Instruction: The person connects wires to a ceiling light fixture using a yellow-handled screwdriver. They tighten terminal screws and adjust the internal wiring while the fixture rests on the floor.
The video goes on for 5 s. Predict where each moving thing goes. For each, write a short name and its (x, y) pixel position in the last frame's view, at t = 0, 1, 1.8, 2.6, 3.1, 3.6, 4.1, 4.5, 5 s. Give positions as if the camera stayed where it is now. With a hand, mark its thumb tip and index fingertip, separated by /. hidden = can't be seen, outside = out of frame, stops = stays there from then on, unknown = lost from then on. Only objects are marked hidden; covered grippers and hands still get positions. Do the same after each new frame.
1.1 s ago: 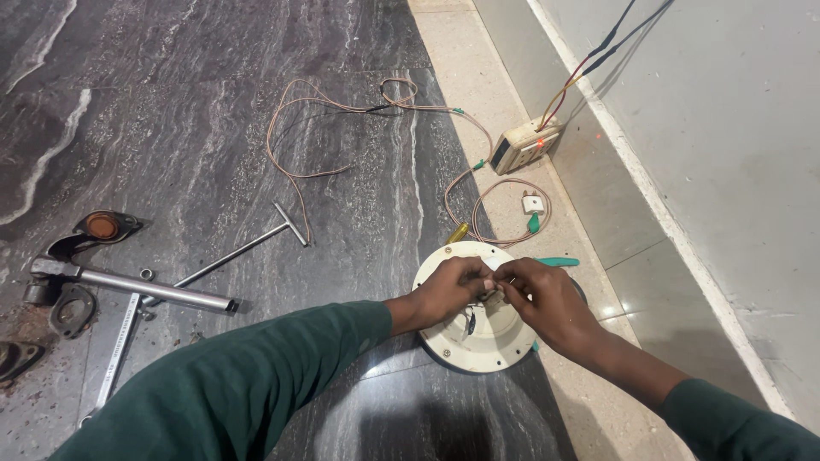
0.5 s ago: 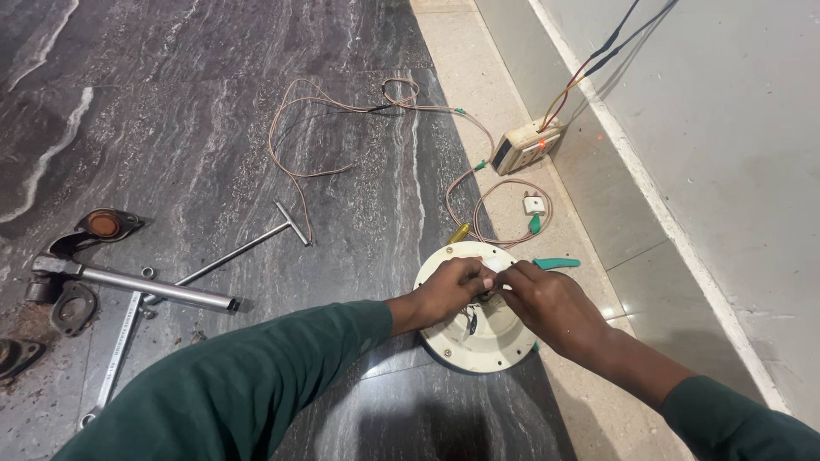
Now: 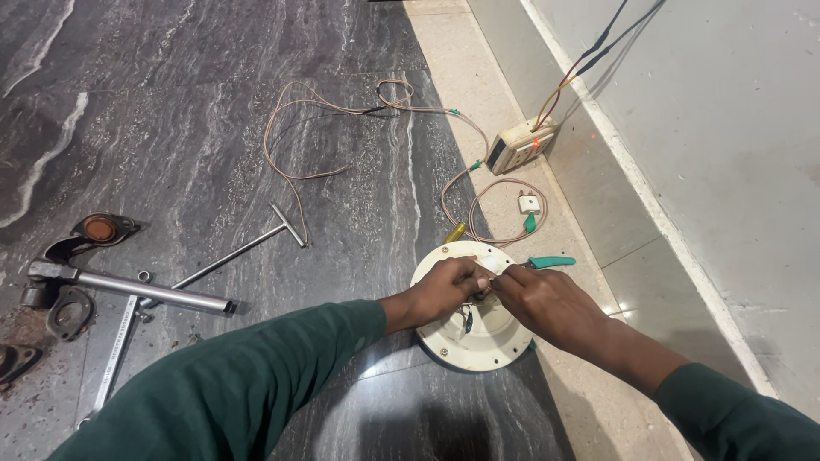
right hand: (508, 299)/(498, 284) (505, 297)/(498, 307) (527, 304)/(493, 286) (497, 292)/(495, 290) (508, 288)/(497, 300) (514, 298)/(514, 291) (503, 288)/(501, 292) (492, 279)/(504, 287) (517, 293)/(503, 278)

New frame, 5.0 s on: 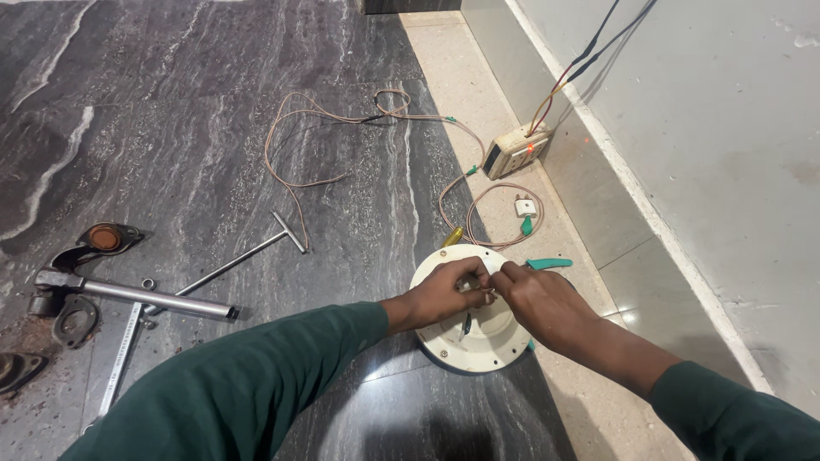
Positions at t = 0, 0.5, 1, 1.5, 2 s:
right hand: (515, 295)/(501, 281) (508, 284)/(514, 291) (500, 301)/(503, 273) (506, 294)/(499, 279) (520, 297)/(511, 282)

